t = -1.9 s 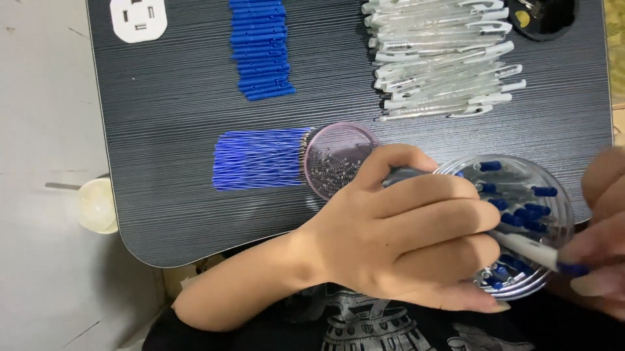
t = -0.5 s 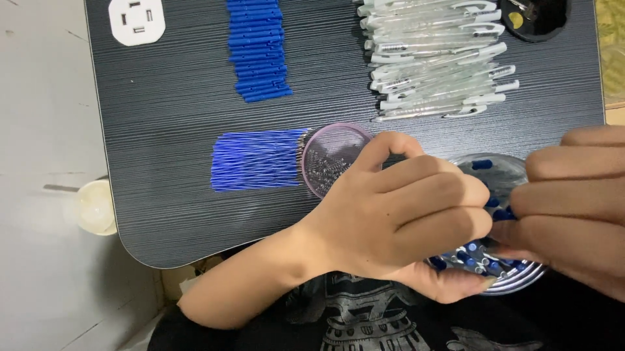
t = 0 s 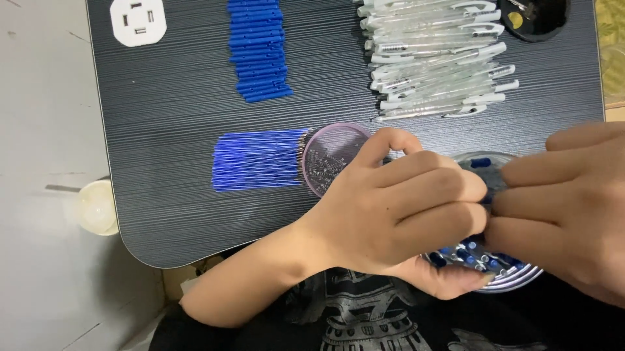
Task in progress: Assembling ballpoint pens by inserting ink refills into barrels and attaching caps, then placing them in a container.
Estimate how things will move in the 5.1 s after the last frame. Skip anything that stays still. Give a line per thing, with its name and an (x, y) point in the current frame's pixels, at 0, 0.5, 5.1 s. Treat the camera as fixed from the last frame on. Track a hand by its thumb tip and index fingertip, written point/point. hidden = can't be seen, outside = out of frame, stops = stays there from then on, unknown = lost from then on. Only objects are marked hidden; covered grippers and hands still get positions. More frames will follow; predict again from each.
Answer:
left hand: (491, 265)/(463, 218) (481, 266)/(455, 213) (259, 219)/(260, 202)
right hand: (484, 226)/(504, 240) (526, 261)/(489, 213) unknown

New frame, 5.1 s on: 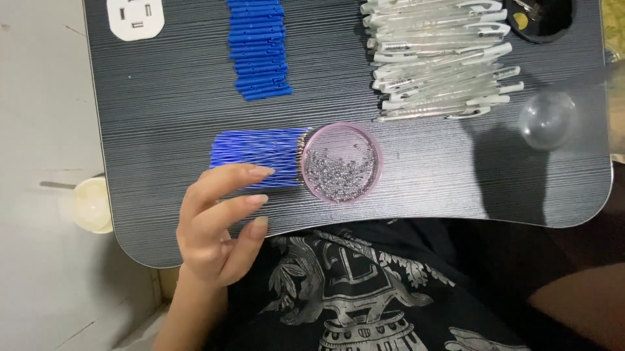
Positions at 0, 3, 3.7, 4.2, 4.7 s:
clear pen barrel with white clip: hidden hidden (433, 115) (445, 124) (446, 139)

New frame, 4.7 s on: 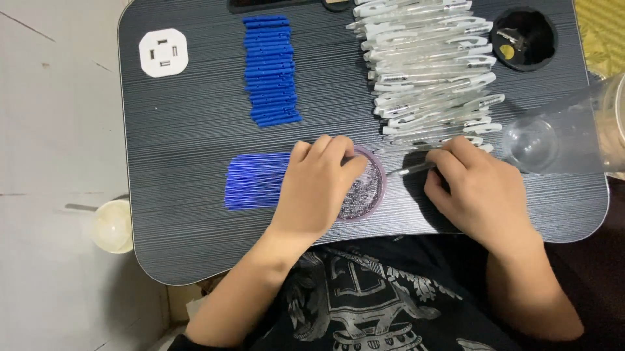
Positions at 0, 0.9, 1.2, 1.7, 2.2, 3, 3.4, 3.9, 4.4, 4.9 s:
row of blue pen caps: (270, 71) (270, 71) (270, 71) (270, 71) (270, 71) (270, 71) (280, 82) (286, 101) (283, 88) (283, 88)
clear pen barrel with white clip: (439, 161) (426, 174) (404, 183) (439, 165) (442, 159) (420, 165) (430, 162) (431, 162) (431, 163) (451, 144)
blue ink refill: hidden hidden hidden (279, 153) (290, 147) (387, 178) hidden hidden hidden (458, 144)
blue pen cap: hidden hidden hidden hidden hidden hidden hidden hidden (273, 31) (344, 93)
left hand: (341, 168)/(358, 171) (362, 206)/(366, 204) (355, 204)/(351, 185) (280, 157)/(278, 159) (281, 156)/(286, 152) (318, 203)/(315, 123) (297, 28)/outside (312, 58)/(284, 24) (276, 34)/(270, 37) (336, 94)/(329, 92)
right hand: (434, 168)/(433, 160) (441, 163)/(439, 169) (423, 172)/(415, 170) (445, 157)/(438, 157) (452, 154)/(442, 150) (439, 160)/(429, 157) (448, 157)/(438, 152) (449, 157)/(439, 152) (450, 157)/(438, 152) (481, 144)/(471, 143)

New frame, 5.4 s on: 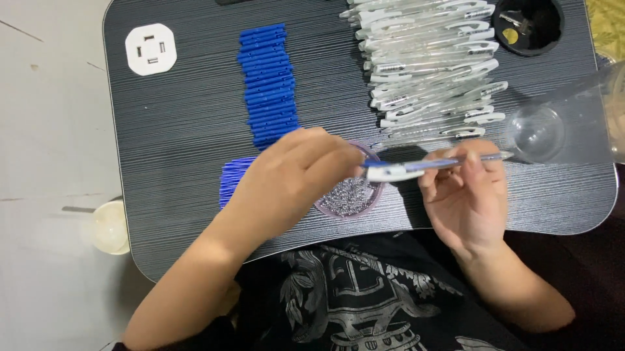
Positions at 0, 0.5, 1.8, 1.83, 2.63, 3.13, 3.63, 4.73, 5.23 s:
clear pen barrel with white clip: (430, 138) (430, 138) (430, 138) (430, 138) (430, 138) (438, 144) (479, 156) (438, 153) (437, 150)
left hand: (356, 170)/(358, 163) (360, 172)/(357, 162) (357, 195)/(371, 218) (356, 194)/(370, 218) (324, 174)/(330, 190) (355, 195)/(345, 189) (358, 191)/(353, 186) (284, 159)/(273, 157) (245, 159)/(235, 165)

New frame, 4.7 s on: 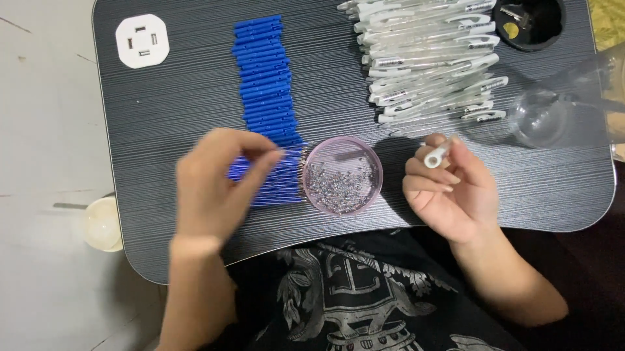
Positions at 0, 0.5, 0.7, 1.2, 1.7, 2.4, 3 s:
clear pen barrel with white clip: (441, 151) (440, 148) (429, 149) (397, 167) (419, 150) (406, 166) (398, 224)
blue ink refill: hidden (269, 152) (289, 156) (336, 175) (424, 150) (416, 166) (409, 226)
blue pen cap: hidden hidden hidden hidden (276, 141) (327, 171) (336, 211)
left hand: (283, 156)/(272, 154) (243, 155)/(232, 162) (254, 161)/(242, 165) (310, 189)/(296, 174) (271, 147)/(264, 135) (324, 177)/(314, 171) (333, 178)/(341, 180)
right hand: (451, 145)/(442, 145) (451, 144)/(444, 143) (430, 153)/(429, 153) (399, 173)/(396, 163) (431, 156)/(428, 150) (407, 171)/(405, 165) (394, 235)/(391, 225)

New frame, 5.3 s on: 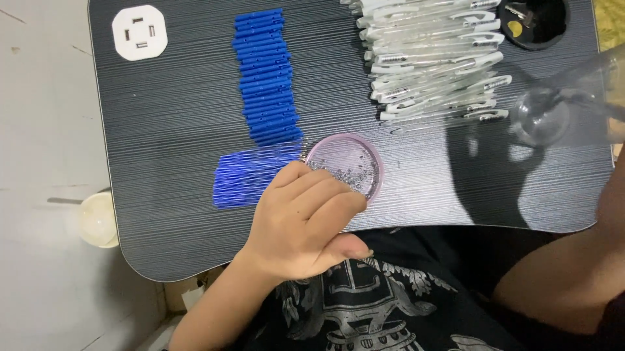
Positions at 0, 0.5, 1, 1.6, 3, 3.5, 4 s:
clear pen barrel with white clip: (450, 122) (452, 135) (494, 147) (422, 158) (422, 148) (434, 154) (401, 165)
blue ink refill: hidden hidden hidden hidden (298, 153) (327, 163) (335, 176)
left hand: (362, 252)/(355, 212) (335, 161)/(342, 172) (368, 171)/(365, 175) (354, 166)/(348, 160) (268, 160)/(258, 163) (288, 172)/(275, 178) (327, 217)/(311, 159)
right hand: (583, 183)/(602, 184) (449, 150)/(452, 132) (474, 147)/(479, 150) (433, 150)/(439, 169) (432, 150)/(434, 158) (440, 147)/(443, 163) (414, 162)/(417, 168)

